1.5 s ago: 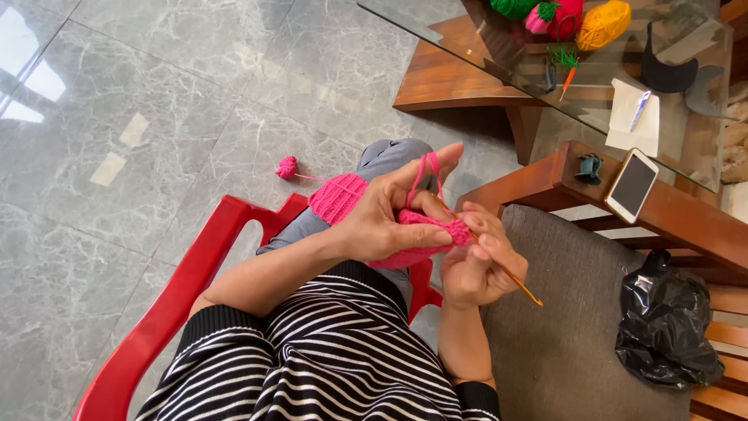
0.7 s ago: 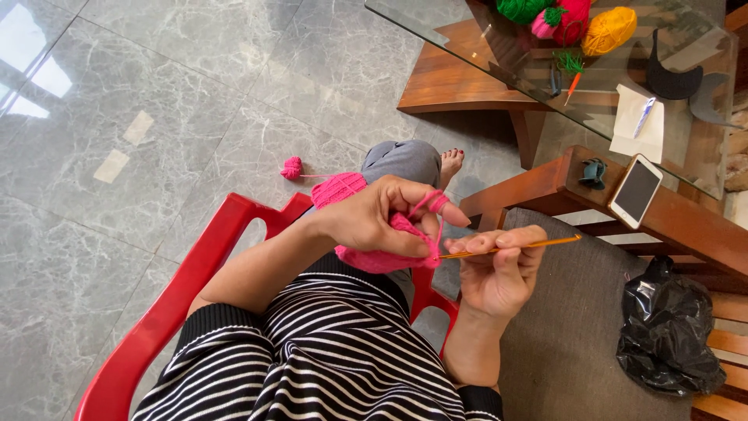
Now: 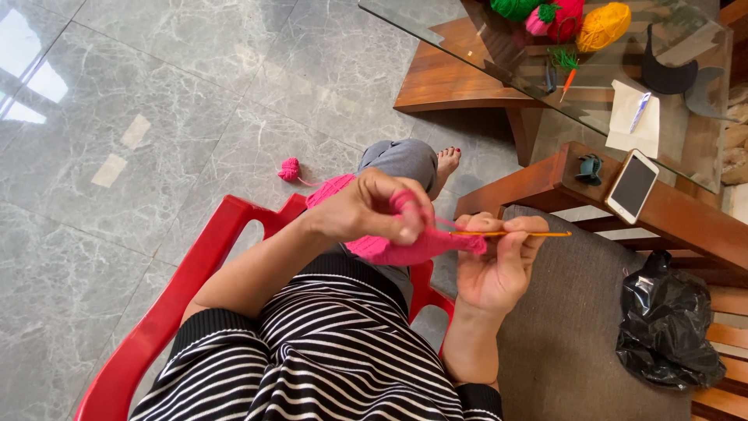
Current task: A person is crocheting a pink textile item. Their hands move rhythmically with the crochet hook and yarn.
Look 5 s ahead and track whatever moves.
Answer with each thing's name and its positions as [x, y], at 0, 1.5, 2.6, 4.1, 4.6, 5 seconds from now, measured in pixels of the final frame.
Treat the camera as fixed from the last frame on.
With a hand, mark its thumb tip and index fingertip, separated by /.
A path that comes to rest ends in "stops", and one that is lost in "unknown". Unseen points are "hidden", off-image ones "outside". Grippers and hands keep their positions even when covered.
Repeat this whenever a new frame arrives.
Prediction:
pink crocheted piece: [397, 243] [401, 221] [390, 224] [381, 232] [343, 207] [382, 230]
golden-orange crochet hook: [510, 234] [502, 263] [515, 245] [509, 252] [462, 246] [493, 248]
left hand: [414, 246]/[419, 233] [448, 234]/[428, 126] [435, 250]/[456, 143] [423, 240]/[449, 158] [436, 228]/[445, 165] [435, 225]/[439, 138]
right hand: [519, 236]/[510, 232] [491, 250]/[484, 236] [513, 245]/[506, 241] [503, 251]/[501, 248] [444, 228]/[452, 228] [480, 248]/[480, 238]

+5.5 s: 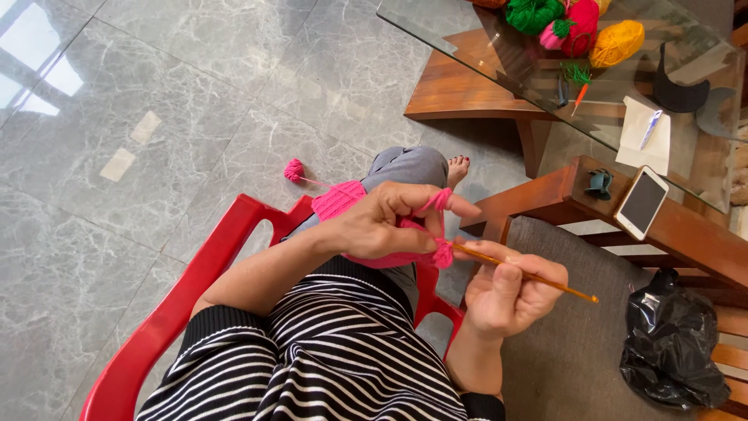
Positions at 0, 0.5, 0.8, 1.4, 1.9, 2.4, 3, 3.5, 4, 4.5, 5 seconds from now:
pink crocheted piece: [380, 240] [403, 245] [421, 259] [412, 255] [375, 213] [408, 247] [387, 255] [386, 252] [404, 240] [411, 236] [440, 243]
golden-orange crochet hook: [526, 274] [502, 243] [535, 261] [504, 249] [492, 257] [509, 272] [515, 267] [516, 258] [502, 227] [477, 224] [495, 230]
left hand: [440, 245]/[479, 207] [461, 256]/[493, 193] [428, 224]/[386, 226] [442, 244]/[482, 205] [480, 243]/[484, 174] [463, 242]/[477, 170] [423, 263]/[465, 233] [428, 251]/[457, 221] [453, 227]/[457, 185] [455, 217]/[459, 181] [451, 208]/[455, 201]
right hand: [515, 266]/[514, 265] [502, 242]/[498, 240] [550, 260]/[538, 257] [511, 250]/[502, 247] [481, 244]/[478, 246] [500, 268]/[505, 260] [508, 269]/[509, 264] [511, 257]/[515, 253] [504, 229]/[506, 226] [475, 221]/[481, 226] [505, 227]/[499, 226]

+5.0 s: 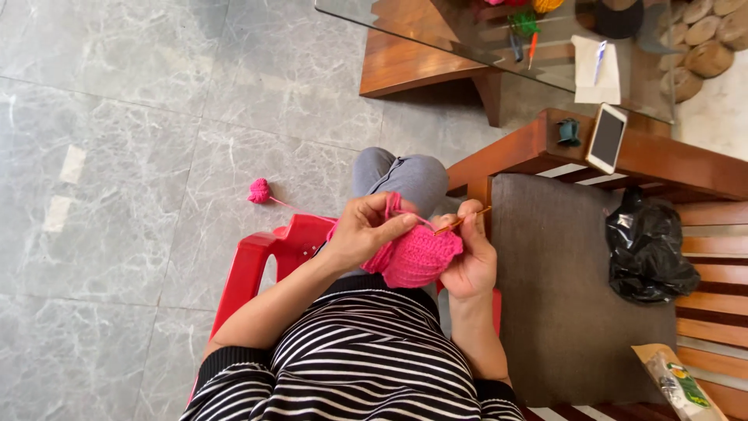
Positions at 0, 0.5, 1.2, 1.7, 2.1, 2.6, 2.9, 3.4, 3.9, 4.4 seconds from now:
pink crocheted piece: [411, 253] [394, 234] [373, 228] [405, 250] [405, 256] [405, 245] [396, 239] [394, 240] [399, 237] [392, 248]
golden-orange crochet hook: [462, 222] [457, 215] [439, 224] [449, 227] [447, 246] [474, 243] [454, 254] [463, 247] [475, 229] [481, 236]
left hand: [414, 218]/[415, 209] [433, 236]/[404, 161] [421, 232]/[371, 166] [398, 216]/[390, 157] [390, 231]/[400, 176] [434, 265]/[433, 201] [432, 259]/[426, 197] [431, 245]/[418, 193] [426, 244]/[425, 201] [414, 254]/[428, 237]
right hand: [471, 217]/[465, 216] [469, 216]/[465, 212] [450, 222]/[445, 220] [455, 224]/[455, 224] [445, 247]/[448, 245] [464, 241]/[464, 241] [441, 249]/[443, 247] [456, 241]/[451, 238] [474, 232]/[470, 228] [483, 241]/[472, 239]

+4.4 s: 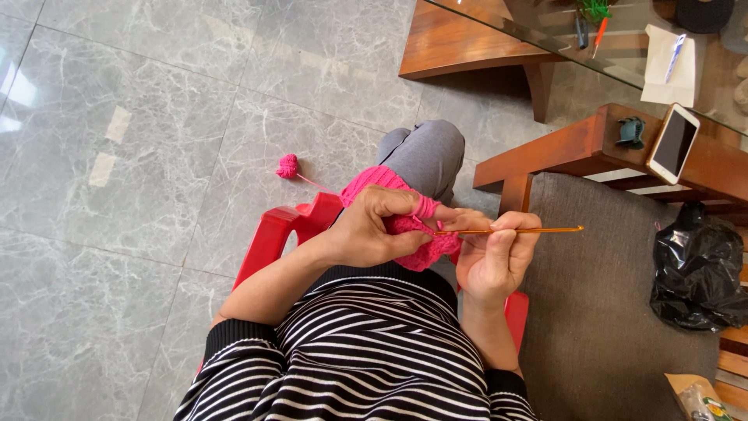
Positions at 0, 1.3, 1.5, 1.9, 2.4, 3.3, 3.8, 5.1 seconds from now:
pink crocheted piece: [411, 232] [410, 233] [411, 232] [411, 222] [407, 224] [399, 247] [434, 244] [402, 224]
golden-orange crochet hook: [508, 230] [513, 244] [497, 228] [472, 238] [477, 247] [501, 235] [523, 244] [487, 248]
left hand: [434, 240]/[451, 224] [432, 228]/[435, 218] [440, 234]/[439, 215] [449, 233]/[438, 154] [445, 240]/[440, 152] [438, 247]/[461, 195] [440, 250]/[416, 249] [437, 236]/[434, 152]
right hand: [511, 236]/[498, 232] [510, 243]/[503, 242] [491, 229]/[483, 226] [463, 236]/[465, 234] [461, 246]/[460, 235] [501, 235]/[493, 233] [535, 244]/[522, 244] [477, 253]/[476, 241]

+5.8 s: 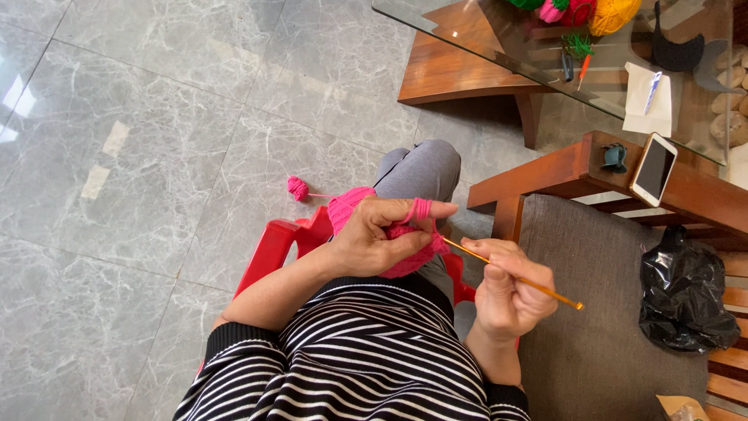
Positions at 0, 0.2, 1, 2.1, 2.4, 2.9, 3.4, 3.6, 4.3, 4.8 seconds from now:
pink crocheted piece: [395, 243] [395, 248] [397, 241] [407, 273] [410, 279] [400, 280] [397, 248] [392, 246] [377, 220] [373, 214]
golden-orange crochet hook: [512, 272] [510, 252] [509, 271] [471, 261] [486, 270] [500, 267] [483, 233] [464, 227] [433, 196] [427, 185]
left hand: [437, 234]/[454, 206] [433, 244]/[450, 216] [435, 235]/[449, 204] [438, 228]/[449, 179] [417, 263]/[410, 249] [429, 238]/[401, 228] [436, 249]/[426, 161] [441, 239]/[430, 163] [404, 196]/[390, 143] [393, 183]/[381, 135]
right hand: [494, 268]/[495, 264] [505, 253]/[500, 251] [496, 271]/[496, 265] [482, 256]/[472, 256] [498, 264]/[487, 264] [512, 265]/[502, 265] [484, 241]/[482, 235] [468, 234]/[464, 230] unknown

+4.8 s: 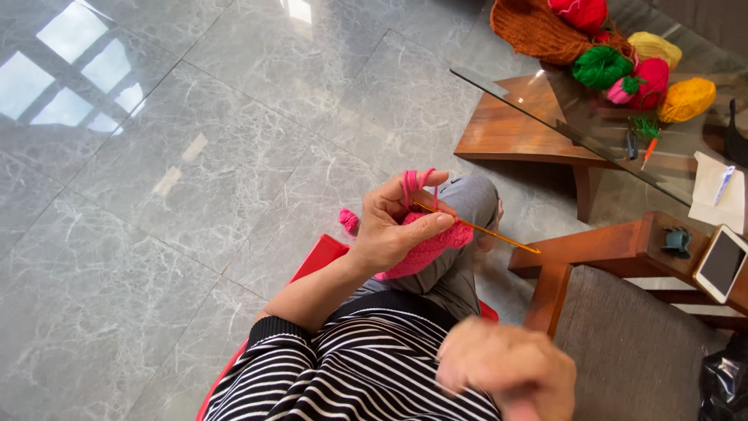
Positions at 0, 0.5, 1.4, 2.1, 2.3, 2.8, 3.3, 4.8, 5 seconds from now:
pink crocheted piece: [425, 246] [427, 260] [428, 251] [432, 262] [431, 263] [425, 270] [433, 267] stops
golden-orange crochet hook: [479, 229] [493, 262] [487, 274] [519, 304] [530, 318] [540, 331] [546, 336] [504, 312] [501, 301]
left hand: [449, 222]/[445, 179] [472, 252]/[470, 191] [475, 256]/[469, 190] [472, 264]/[477, 205] [475, 266]/[479, 202] [470, 270]/[492, 219] [476, 280]/[495, 223] [485, 280]/[489, 222] [487, 278]/[482, 213]
right hand: [499, 392]/[471, 372] [484, 264]/[484, 244] [474, 257]/[476, 255] [503, 299]/[500, 284] [513, 309]/[511, 295] [525, 324]/[523, 311] [529, 327]/[529, 315] [493, 301]/[494, 299] [490, 286]/[491, 285]

